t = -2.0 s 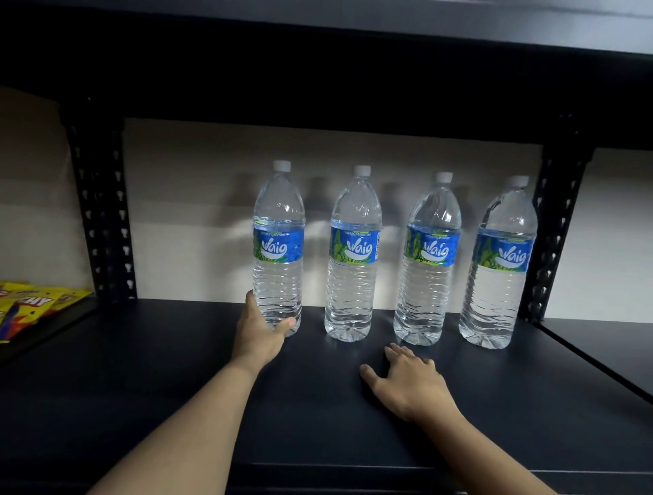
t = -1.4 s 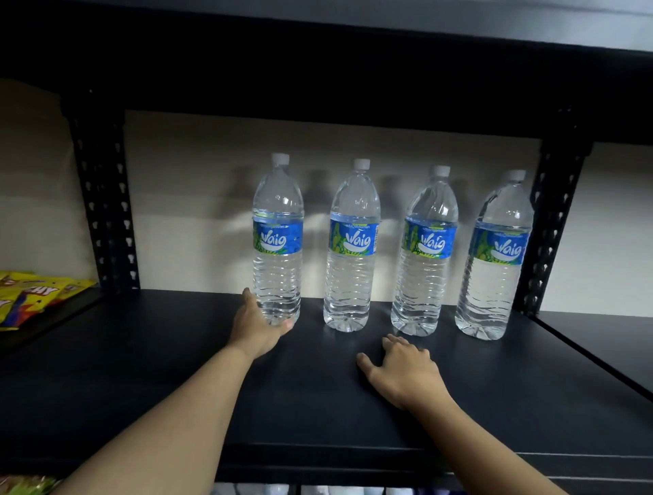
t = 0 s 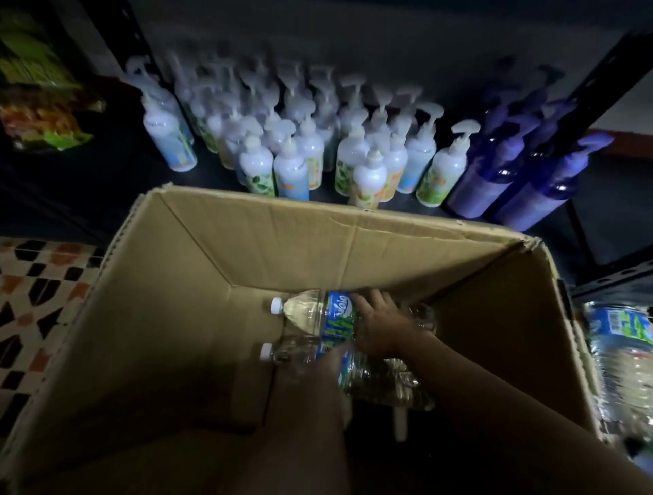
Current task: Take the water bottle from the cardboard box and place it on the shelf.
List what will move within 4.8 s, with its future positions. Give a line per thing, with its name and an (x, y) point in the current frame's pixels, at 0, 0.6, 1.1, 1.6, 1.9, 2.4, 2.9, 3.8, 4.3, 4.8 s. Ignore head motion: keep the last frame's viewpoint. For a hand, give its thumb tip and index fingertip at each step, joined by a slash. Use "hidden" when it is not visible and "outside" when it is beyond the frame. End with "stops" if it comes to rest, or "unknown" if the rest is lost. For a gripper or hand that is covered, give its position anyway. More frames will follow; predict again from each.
clear water bottle with blue label: hidden (281, 381) (280, 377) (240, 374) outside hidden hidden outside outside outside
clear water bottle with blue label: (355, 316) (341, 347) (338, 346) (348, 333) hidden hidden hidden hidden hidden hidden
right hand: (348, 336)/(353, 289) (333, 363)/(362, 317) (335, 368)/(350, 329) (342, 342)/(359, 288) (321, 316)/(356, 193) unknown

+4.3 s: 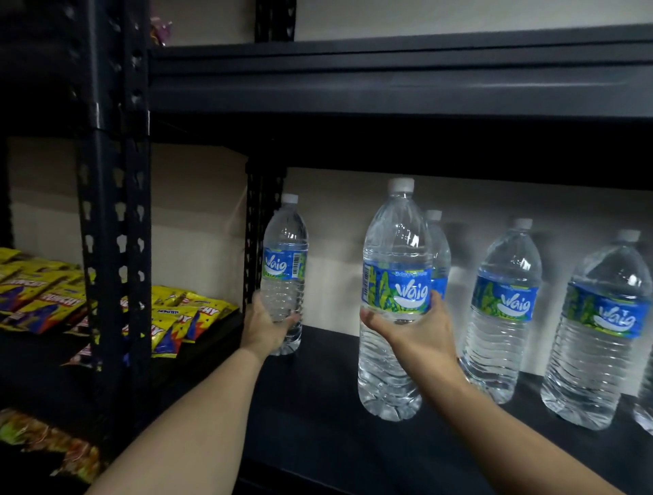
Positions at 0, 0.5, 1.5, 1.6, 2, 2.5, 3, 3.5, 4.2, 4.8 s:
clear water bottle with blue label: (396, 301) (376, 293) (347, 291) (348, 290) (344, 287) (343, 285) (343, 285) (342, 286) (342, 286) hidden
left hand: (301, 317)/(266, 289) (291, 344)/(263, 314) (286, 340)/(260, 315) (287, 340)/(259, 316) (286, 339)/(259, 315) (291, 348)/(259, 336) (296, 366)/(253, 343) (284, 360)/(261, 347) outside unknown
right hand: (359, 316)/(398, 293) (344, 299)/(390, 282) (314, 325)/(362, 297) (320, 351)/(358, 324) (320, 344)/(352, 335) (319, 349)/(355, 341) (320, 349)/(354, 344) (331, 380)/(371, 353) outside unknown

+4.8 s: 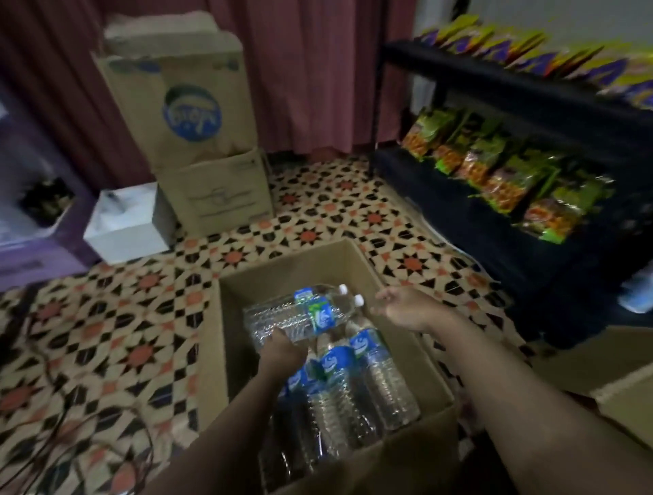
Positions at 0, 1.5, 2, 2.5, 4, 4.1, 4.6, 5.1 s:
clear water bottle with blue label: (289, 418) (278, 399) (272, 402) (271, 375) hidden hidden hidden hidden
left hand: (311, 346)/(291, 343) (299, 408)/(291, 399) (294, 401)/(254, 396) (283, 411)/(270, 398) outside unknown
right hand: (370, 310)/(373, 301) (312, 415)/(328, 397) (311, 412)/(319, 407) (295, 414)/(305, 413) outside unknown

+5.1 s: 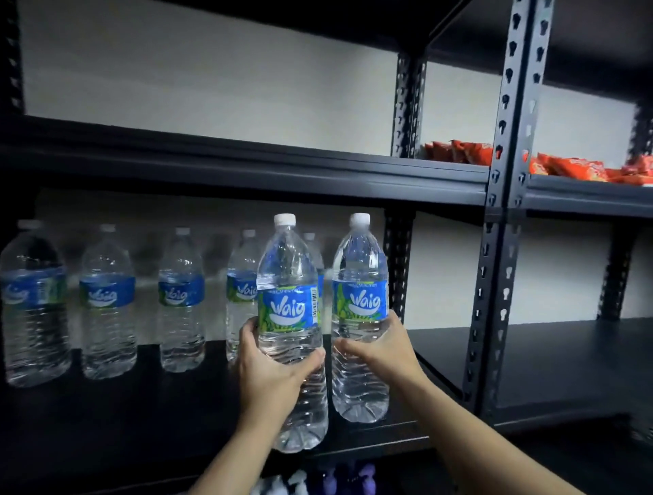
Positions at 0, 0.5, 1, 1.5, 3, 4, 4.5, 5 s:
clear water bottle with blue label: (291, 335) (297, 315) (288, 318) (291, 318) (312, 310) (312, 309) (312, 306) (312, 311)
clear water bottle with blue label: (360, 319) (367, 312) stops
left hand: (325, 355)/(270, 320) (324, 335)/(280, 300) (310, 339)/(271, 306) (314, 338)/(274, 307) (332, 368)/(306, 347) (329, 364)/(304, 350) (333, 373)/(301, 351) (293, 391)/(288, 395)
right hand: (333, 347)/(361, 316) (350, 334)/(374, 312) (347, 357)/(360, 342) (345, 350)/(363, 341) (367, 381)/(384, 363) (367, 377)/(379, 365) (364, 376)/(385, 383) (357, 401)/(352, 392)

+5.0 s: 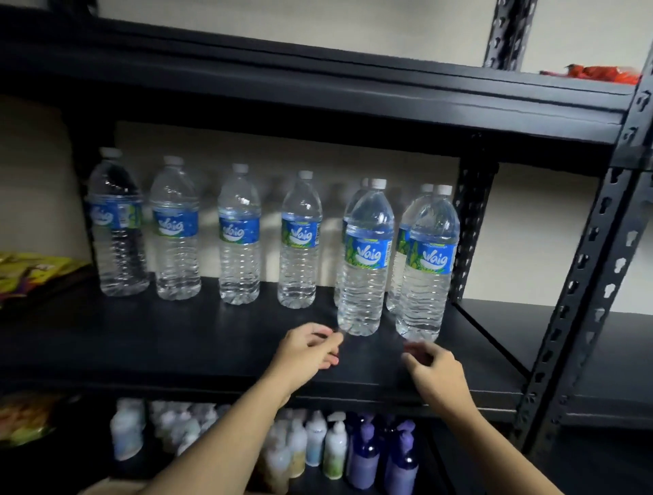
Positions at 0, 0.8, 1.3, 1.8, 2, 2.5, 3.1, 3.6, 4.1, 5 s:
clear water bottle with blue label: hidden hidden hidden hidden hidden hidden hidden hidden outside (196, 265)
clear water bottle with blue label: hidden hidden hidden hidden hidden hidden hidden hidden (45, 414) (311, 247)

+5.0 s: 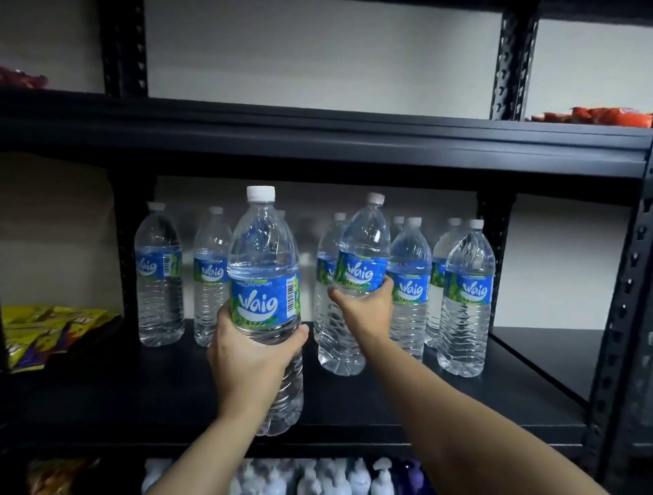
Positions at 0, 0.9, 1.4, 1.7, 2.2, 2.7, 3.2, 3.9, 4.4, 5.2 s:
clear water bottle with blue label: (265, 311) (248, 307) (240, 308) (240, 312) (265, 300) (265, 294) stops
clear water bottle with blue label: (357, 286) (336, 297) stops
left hand: (307, 330)/(254, 304) (288, 325)/(236, 297) (278, 328)/(229, 303) (278, 333)/(230, 306) (295, 315)/(252, 295) (294, 310)/(252, 289) (291, 346)/(246, 316) (291, 358)/(254, 328) (291, 358)/(257, 331) (236, 393)/(229, 378)
right hand: (334, 289)/(372, 276) (311, 350)/(343, 334) (309, 348)/(339, 336) (307, 346)/(334, 337) (325, 375)/(353, 362) (329, 376)/(353, 357) (327, 376)/(351, 355) (328, 376)/(351, 355) (327, 376)/(350, 354) (337, 370)/(348, 387)

